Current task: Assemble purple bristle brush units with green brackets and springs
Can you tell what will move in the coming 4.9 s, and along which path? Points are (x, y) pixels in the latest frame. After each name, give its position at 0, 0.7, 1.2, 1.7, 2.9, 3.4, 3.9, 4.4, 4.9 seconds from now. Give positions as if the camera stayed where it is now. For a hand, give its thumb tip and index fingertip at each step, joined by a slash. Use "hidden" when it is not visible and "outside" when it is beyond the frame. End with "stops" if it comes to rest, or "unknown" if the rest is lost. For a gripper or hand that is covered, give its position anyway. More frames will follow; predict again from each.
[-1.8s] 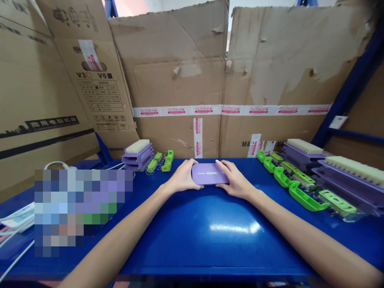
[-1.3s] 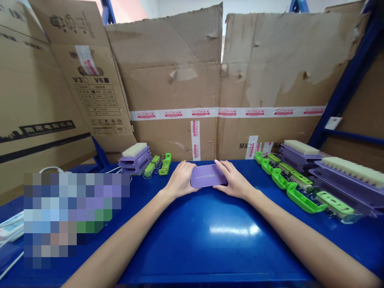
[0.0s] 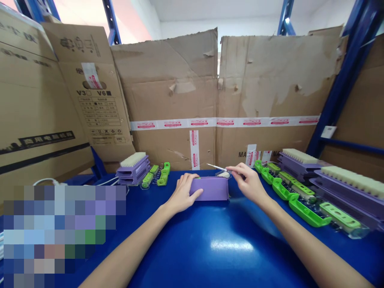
purple bristle brush: (209, 189) (210, 188) (210, 187) (211, 188) (207, 185) (206, 185) (208, 187) (217, 186) (218, 185)
thin metal pry tool: (221, 168) (217, 176) (215, 176) (218, 181) (216, 181) (241, 178) (247, 186) stops
green bracket: hidden (196, 181) (195, 180) (198, 182) (193, 185) (191, 191) (189, 189) (184, 190) (190, 200)
left hand: (201, 191)/(199, 178) (202, 183)/(202, 177) (203, 184)/(202, 177) (205, 187)/(206, 178) (202, 186)/(197, 180) (201, 183)/(192, 180) (201, 189)/(196, 181) (190, 179)/(188, 179) (195, 194)/(200, 188)
right hand: (232, 171)/(225, 170) (227, 173)/(218, 174) (225, 178)/(214, 178) (229, 180)/(218, 181) (225, 183)/(221, 183) (244, 179)/(245, 177) (220, 189)/(220, 168) (226, 177)/(224, 177) (229, 175)/(224, 176)

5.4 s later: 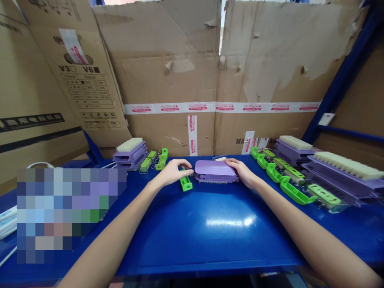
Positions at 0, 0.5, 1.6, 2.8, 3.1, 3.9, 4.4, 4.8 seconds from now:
metal coil spring: (193, 169) (190, 162) (193, 158) (183, 160) (182, 164) stops
light green slotted plate: hidden hidden (216, 163) (220, 155) (221, 158) (201, 160) (144, 177) (141, 176)
clear cap with white roller: (220, 159) (220, 159) hidden hidden hidden (202, 164) (144, 180) (140, 180)
left hand: (194, 173)/(193, 171) (184, 164)/(184, 163) (190, 152)/(187, 150) (178, 160)/(176, 159) (178, 162)/(177, 160) (202, 166)/(205, 152) (143, 182)/(141, 177) (143, 176)/(139, 174)
right hand: (225, 161)/(221, 162) (227, 160)/(223, 163) (213, 165)/(213, 152) (222, 158)/(216, 153) (229, 158)/(218, 156) (204, 164)/(193, 144) (219, 163)/(214, 153) (219, 165)/(215, 156)

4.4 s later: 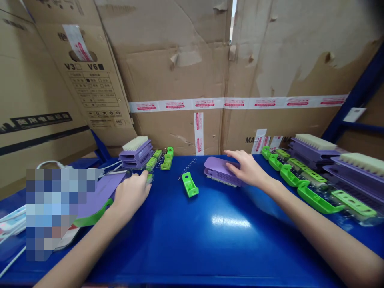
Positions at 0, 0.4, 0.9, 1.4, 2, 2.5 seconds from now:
light green slotted plate: (149, 178) (146, 176) (141, 175) stops
clear cap with white roller: (149, 181) (146, 180) (141, 180) stops
left hand: (148, 183)/(146, 177) (148, 176)/(145, 173) (180, 162)/(175, 163) (166, 161)/(170, 160) (155, 175)/(159, 170) (154, 176)/(158, 170)

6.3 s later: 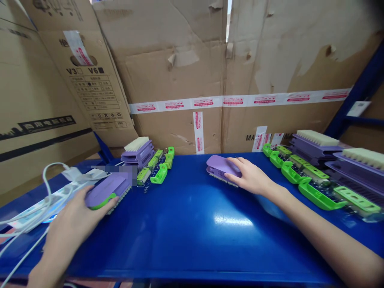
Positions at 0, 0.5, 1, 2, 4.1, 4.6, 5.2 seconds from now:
purple bristle brush: (224, 170) (226, 169) (232, 165) (219, 189) (114, 189) (108, 190) (108, 190)
purple bristle brush: (109, 190) (136, 185) (193, 166) (196, 156) (196, 156) (200, 155) (204, 170)
green bracket: (103, 202) (127, 213) (187, 174) (186, 162) (186, 162) hidden hidden
clear plastic cap: hidden (163, 156) (206, 164) (210, 150) (210, 150) (212, 150) (228, 174)
white roller: hidden (160, 155) (181, 152) (209, 149) (209, 149) (210, 149) (226, 173)
left hand: (113, 194)/(92, 186) (146, 200)/(131, 176) (195, 174)/(184, 163) (205, 191)/(224, 188) (125, 178)/(114, 171) (200, 160)/(190, 152) (220, 182)/(221, 163)
right hand: (226, 173)/(225, 160) (228, 172)/(227, 160) (234, 171)/(239, 155) (236, 166)/(231, 156) (229, 174)/(225, 167) (232, 174)/(229, 162) (223, 183)/(218, 155)

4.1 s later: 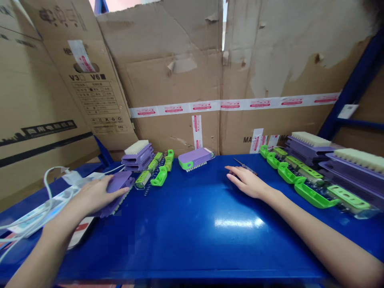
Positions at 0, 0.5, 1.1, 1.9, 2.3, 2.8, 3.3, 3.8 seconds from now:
purple bristle brush: (196, 158) (199, 157) (204, 171) (195, 167) stops
thin metal pry tool: (245, 166) (245, 166) (245, 166) (244, 165) (242, 156) (231, 162) (226, 169) (226, 173)
clear plastic cap: (209, 153) (211, 152) (227, 175) (228, 165) stops
white roller: (208, 151) (209, 151) (225, 174) (214, 167) stops
left hand: (127, 181)/(115, 174) (199, 162)/(190, 154) (219, 184)/(220, 165) (210, 172)/(207, 160) (214, 167)/(209, 156) (213, 165)/(214, 159) stops
right hand: (228, 175)/(224, 168) (231, 175)/(228, 164) (222, 184)/(216, 157) (241, 165)/(244, 157) (249, 161)/(248, 161) (239, 166)/(232, 162) (232, 174)/(228, 172) (228, 178)/(227, 179)

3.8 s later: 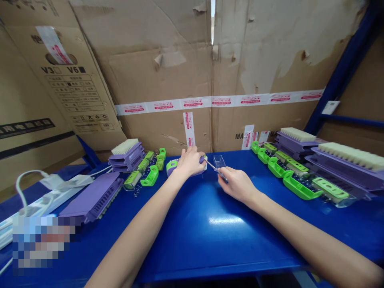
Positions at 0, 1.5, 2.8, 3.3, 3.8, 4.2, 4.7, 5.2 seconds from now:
purple bristle brush: (186, 166) (181, 168) (181, 168) (181, 168) (208, 167) (206, 173) (209, 169) (214, 161)
thin metal pry tool: (217, 170) (234, 162) (231, 164) (230, 165) hidden hidden hidden hidden
green bracket: (172, 165) (167, 163) (167, 163) (167, 163) (181, 172) (191, 179) (180, 171) (182, 169)
clear plastic cap: (219, 162) hidden (119, 203) (118, 204) stops
white roller: (205, 163) hidden (119, 200) stops
left hand: (205, 161)/(204, 156) (230, 174)/(224, 171) (119, 207)/(124, 197) (162, 184)/(159, 166) (207, 175)/(210, 164) (196, 184)/(197, 159) (189, 180)/(187, 158) (194, 172)/(195, 159)
right hand: (220, 175)/(218, 177) (238, 164)/(235, 164) (235, 166)/(233, 166) (234, 169)/(233, 168) (217, 172)/(217, 157) (218, 183)/(214, 159) (222, 178)/(217, 156) (233, 168)/(230, 149)

